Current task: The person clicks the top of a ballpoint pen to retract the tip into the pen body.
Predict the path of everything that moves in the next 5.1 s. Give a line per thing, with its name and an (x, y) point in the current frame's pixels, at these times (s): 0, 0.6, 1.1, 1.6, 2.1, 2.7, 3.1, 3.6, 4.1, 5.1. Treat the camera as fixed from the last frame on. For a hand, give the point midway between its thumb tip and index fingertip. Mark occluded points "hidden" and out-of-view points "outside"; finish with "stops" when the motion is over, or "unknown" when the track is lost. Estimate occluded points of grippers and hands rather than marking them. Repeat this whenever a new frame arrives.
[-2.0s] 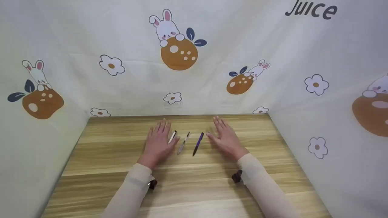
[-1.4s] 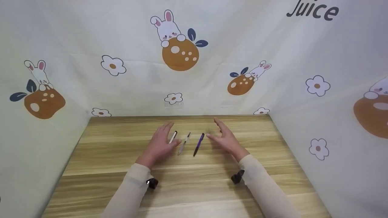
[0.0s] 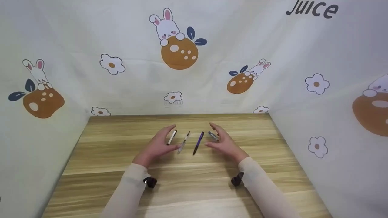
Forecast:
left hand: (176, 137) (169, 137) (162, 137) (156, 138) (153, 140) (153, 141) stops
right hand: (206, 135) (199, 133) (190, 134) (181, 133) (173, 134) (168, 134) stops

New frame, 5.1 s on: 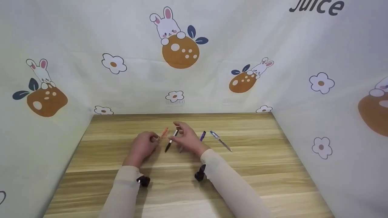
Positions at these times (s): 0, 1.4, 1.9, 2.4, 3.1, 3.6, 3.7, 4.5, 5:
orange ballpoint pen: (159, 138) (172, 134) (175, 134) (181, 138) (188, 139) (190, 140) (191, 140) stops
left hand: (155, 142) (168, 140) (171, 142) (177, 144) (186, 147) (189, 148) stops
right hand: (169, 131) (175, 127) (177, 127) (181, 128) (186, 129) stops

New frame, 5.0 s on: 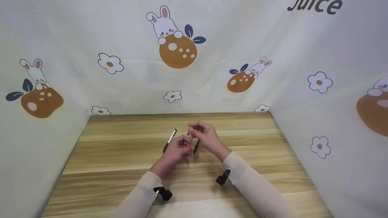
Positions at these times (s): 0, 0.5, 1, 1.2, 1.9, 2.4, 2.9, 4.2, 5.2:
orange ballpoint pen: (192, 140) (189, 139) (187, 139) (184, 138) (171, 136) (164, 134) (158, 133) (146, 133) (135, 132)
left hand: (190, 148) (188, 148) (183, 147) (181, 146) (167, 142) (159, 140) (153, 139) (140, 138) (130, 136)
right hand: (186, 129) (186, 128) (185, 127) (184, 127) (173, 126) (167, 126) (161, 126) (156, 127) (160, 134)

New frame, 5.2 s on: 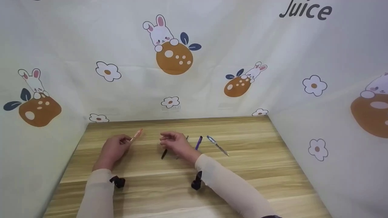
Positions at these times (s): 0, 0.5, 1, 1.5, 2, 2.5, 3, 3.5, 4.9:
orange ballpoint pen: (133, 139) (125, 137) (120, 136) (116, 137) stops
left hand: (129, 143) (121, 141) (115, 140) (110, 141) (109, 142) (109, 143) (114, 140) (129, 141) (151, 146)
right hand: (158, 140) (164, 147) (171, 150) (175, 152) (176, 153) (176, 153) (177, 152) (182, 151) (180, 145)

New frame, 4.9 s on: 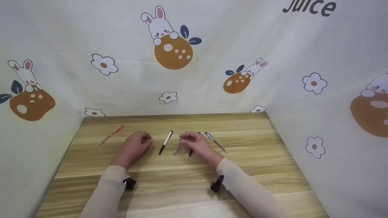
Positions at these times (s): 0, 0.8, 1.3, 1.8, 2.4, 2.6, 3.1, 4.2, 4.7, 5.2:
white and black ballpoint pen: (166, 142) (166, 142) (166, 142) (166, 142) (167, 141) (168, 141) (168, 136) (171, 136) (174, 136) (177, 138)
left hand: (149, 142) (156, 142) (159, 144) (162, 147) (162, 148) (162, 147) (163, 142) (166, 141) (171, 142) (174, 144)
right hand: (178, 141) (172, 129) (171, 128) (173, 127) (174, 128) stops

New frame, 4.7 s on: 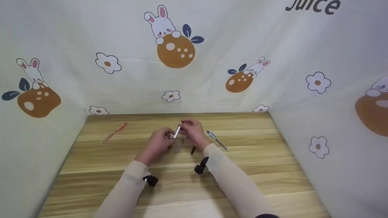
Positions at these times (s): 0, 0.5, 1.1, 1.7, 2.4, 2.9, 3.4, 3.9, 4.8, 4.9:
white and black ballpoint pen: (176, 134) (179, 136) (183, 137) (186, 137) (189, 137) (190, 137) (189, 137) (185, 136) (172, 136) (171, 137)
left hand: (173, 140) (176, 142) (182, 143) (184, 144) (187, 143) (188, 144) (187, 144) (182, 144) (169, 143) (168, 143)
right hand: (178, 125) (178, 124) (180, 125) (181, 125) (184, 126) (186, 125) (186, 125) (183, 124) (172, 125) (171, 125)

